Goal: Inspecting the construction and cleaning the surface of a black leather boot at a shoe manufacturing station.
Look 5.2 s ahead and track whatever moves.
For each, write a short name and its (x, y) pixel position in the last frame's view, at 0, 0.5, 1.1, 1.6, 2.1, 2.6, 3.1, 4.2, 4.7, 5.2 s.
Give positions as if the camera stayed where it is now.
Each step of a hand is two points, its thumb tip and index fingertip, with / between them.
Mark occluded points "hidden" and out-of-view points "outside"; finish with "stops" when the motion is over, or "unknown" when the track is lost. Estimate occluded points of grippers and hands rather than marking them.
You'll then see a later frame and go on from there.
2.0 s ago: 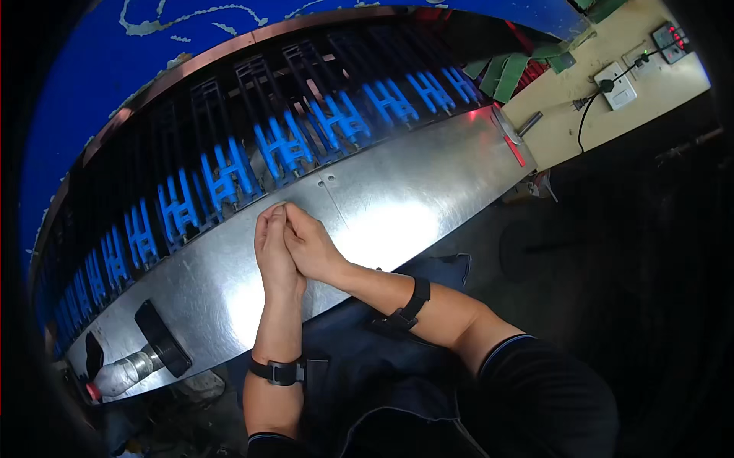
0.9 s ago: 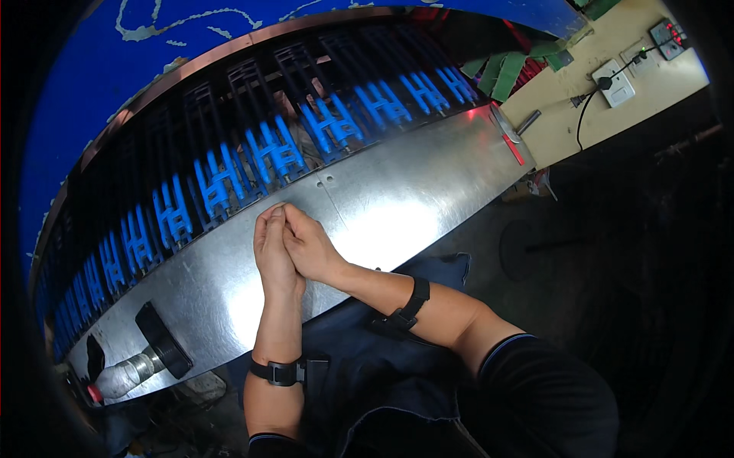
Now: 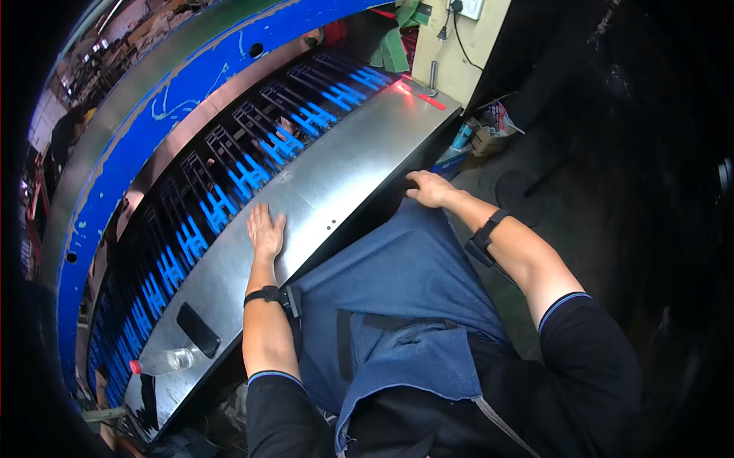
black leather lace-up boot: hidden hidden hidden hidden (324, 129) (322, 146) (278, 167) hidden hidden (300, 195)
right hand: (408, 192)/(410, 175) (400, 106)/(400, 100) (395, 63)/(395, 54) (383, 61)/(381, 56) (342, 91)/(335, 115) (343, 109)/(334, 130) (334, 99)/(335, 123) (379, 31)/(381, 23) (378, 30)/(380, 25) (366, 46)/(365, 43)

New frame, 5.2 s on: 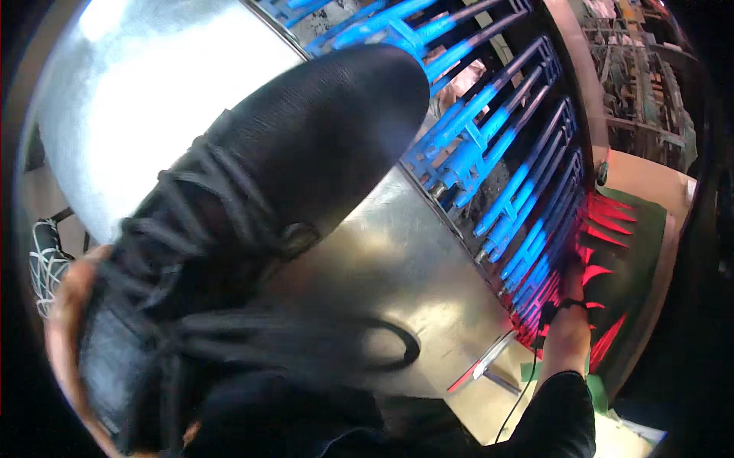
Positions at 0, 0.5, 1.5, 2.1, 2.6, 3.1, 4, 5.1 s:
black leather lace-up boot: (235, 212) (77, 240) (228, 282) (270, 281) (267, 456) (143, 416) hidden hidden
black rubber boot sole: hidden (559, 67) (173, 59) hidden hidden hidden hidden hidden
right hand: (568, 241)/(572, 238) (558, 67)/(575, 67) (162, 356)/(277, 321) (190, 338)/(286, 310) outside/(271, 453) (171, 441)/(112, 376) unknown

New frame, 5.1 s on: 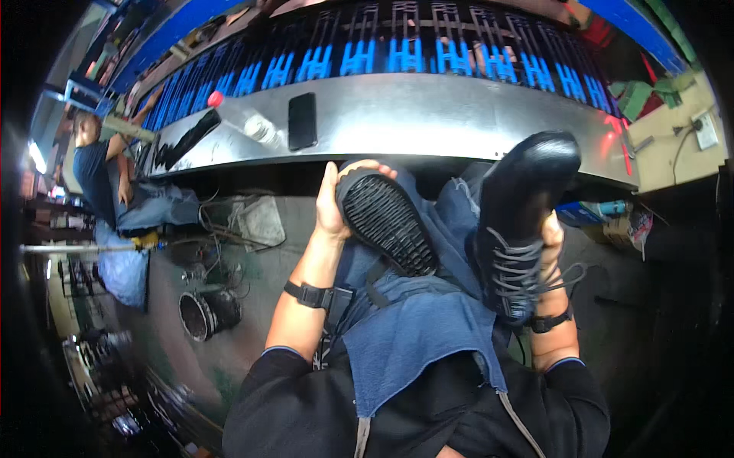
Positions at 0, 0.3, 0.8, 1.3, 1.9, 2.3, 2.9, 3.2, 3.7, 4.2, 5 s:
black leather lace-up boot: (518, 223) (494, 249) (492, 254) (476, 263) (471, 281) (471, 280) (470, 277) (474, 279) (474, 256) (472, 260) (468, 264)
left hand: (323, 163)/(376, 165) (312, 170)/(373, 169) (328, 158)/(387, 161) (342, 182)/(383, 167) (330, 187)/(381, 178) (326, 192)/(384, 181) (320, 189)/(379, 182) (327, 195)/(388, 185) (321, 175)/(364, 172) (324, 176)/(365, 173) (322, 186)/(377, 183)
right hand: (542, 214)/(510, 189) (520, 218)/(469, 239) (507, 230)/(471, 239) (495, 245)/(459, 217) (490, 269)/(458, 235) (490, 271)/(459, 236) (489, 265)/(459, 233) (491, 264)/(464, 224) (491, 240)/(469, 218) (491, 239)/(463, 218) (488, 254)/(459, 221)

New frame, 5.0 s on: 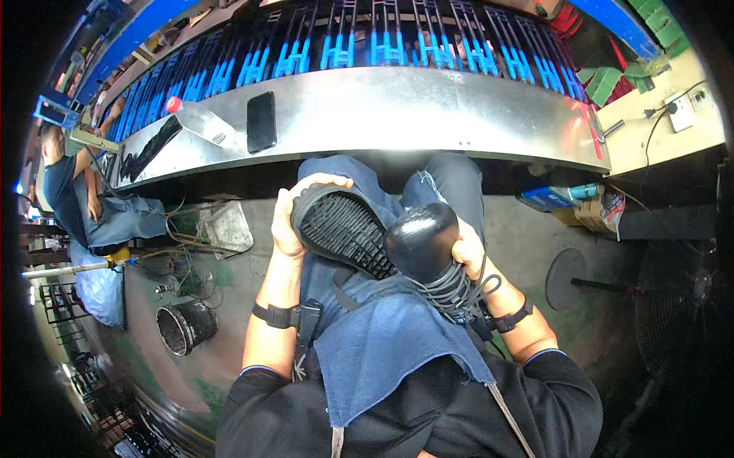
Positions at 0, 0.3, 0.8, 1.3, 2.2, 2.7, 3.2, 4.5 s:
black leather lace-up boot: (434, 259) (442, 240) (429, 219) (389, 226) (434, 206) (429, 224) (393, 244) (353, 294)
black rubber boot sole: (343, 230) (340, 229) (324, 230) (305, 257) (287, 259) (296, 270) (267, 263) (290, 272)
left hand: (275, 189)/(332, 181) (278, 177)/(325, 179) (259, 193)/(289, 183) (239, 231)/(264, 213) (224, 218)/(259, 195) (261, 228)/(291, 207) (219, 242)/(263, 207) (258, 265)/(302, 217)
right hand: (453, 247)/(421, 214) (449, 227)/(433, 203) (423, 156)/(386, 160) (376, 178)/(343, 193) (423, 189)/(400, 199) (425, 211)/(398, 218) (376, 229)/(366, 228) (374, 270)/(348, 255)

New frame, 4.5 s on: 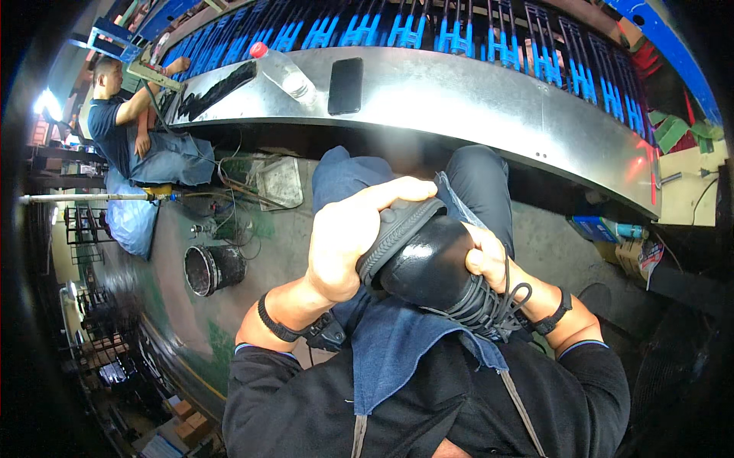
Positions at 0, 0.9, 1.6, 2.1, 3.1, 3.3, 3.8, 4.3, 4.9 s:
black leather lace-up boot: (442, 275) (448, 278) (452, 286) (456, 297) (507, 280) (553, 276) (530, 271) (521, 272) (506, 267)
black rubber boot sole: (396, 240) (408, 241) (415, 255) (420, 274) (490, 245) (525, 215) (518, 220) (478, 226) (454, 238)
left hand: (369, 226)/(416, 188) (383, 238)/(428, 196) (395, 257)/(435, 212) (396, 279)/(437, 230) (500, 293)/(510, 169) (499, 287)/(529, 179) (478, 251)/(545, 181) (487, 184)/(529, 121) (471, 205)/(499, 147)
right hand: (462, 257)/(431, 235) (465, 258)/(434, 242) (467, 266)/(436, 249) (470, 271)/(438, 258) (526, 228)/(468, 213) (581, 228)/(538, 153) (524, 215)/(496, 188) (530, 202)/(493, 198) (527, 213)/(488, 205)

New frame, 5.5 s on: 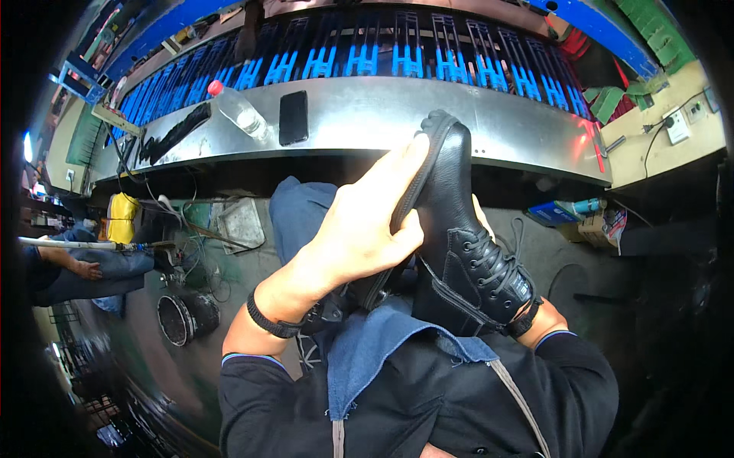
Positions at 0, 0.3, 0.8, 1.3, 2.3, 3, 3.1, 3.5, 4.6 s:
black leather lace-up boot: (461, 238) (461, 237) (460, 236) (344, 205) (325, 273) (318, 272) (318, 273) (329, 276) (322, 270)
black rubber boot sole: (406, 208) (404, 210) (406, 210) (375, 140) (349, 213) (349, 219) (348, 218) (353, 215) (343, 215)
left hand: (408, 214)/(422, 144) (407, 225)/(417, 151) (403, 232)/(414, 143) (328, 165)/(308, 119) (337, 223)/(276, 156) (324, 226)/(279, 153) (325, 226)/(281, 154) (338, 226)/(292, 155) (328, 212)/(293, 154)
right hand: (466, 193)/(424, 193) (455, 183)/(420, 173) (446, 169)/(421, 150) (362, 199)/(377, 180) (368, 223)/(328, 163) (363, 237)/(317, 167) (364, 237)/(318, 167) (349, 226)/(319, 157) (349, 221)/(316, 154)

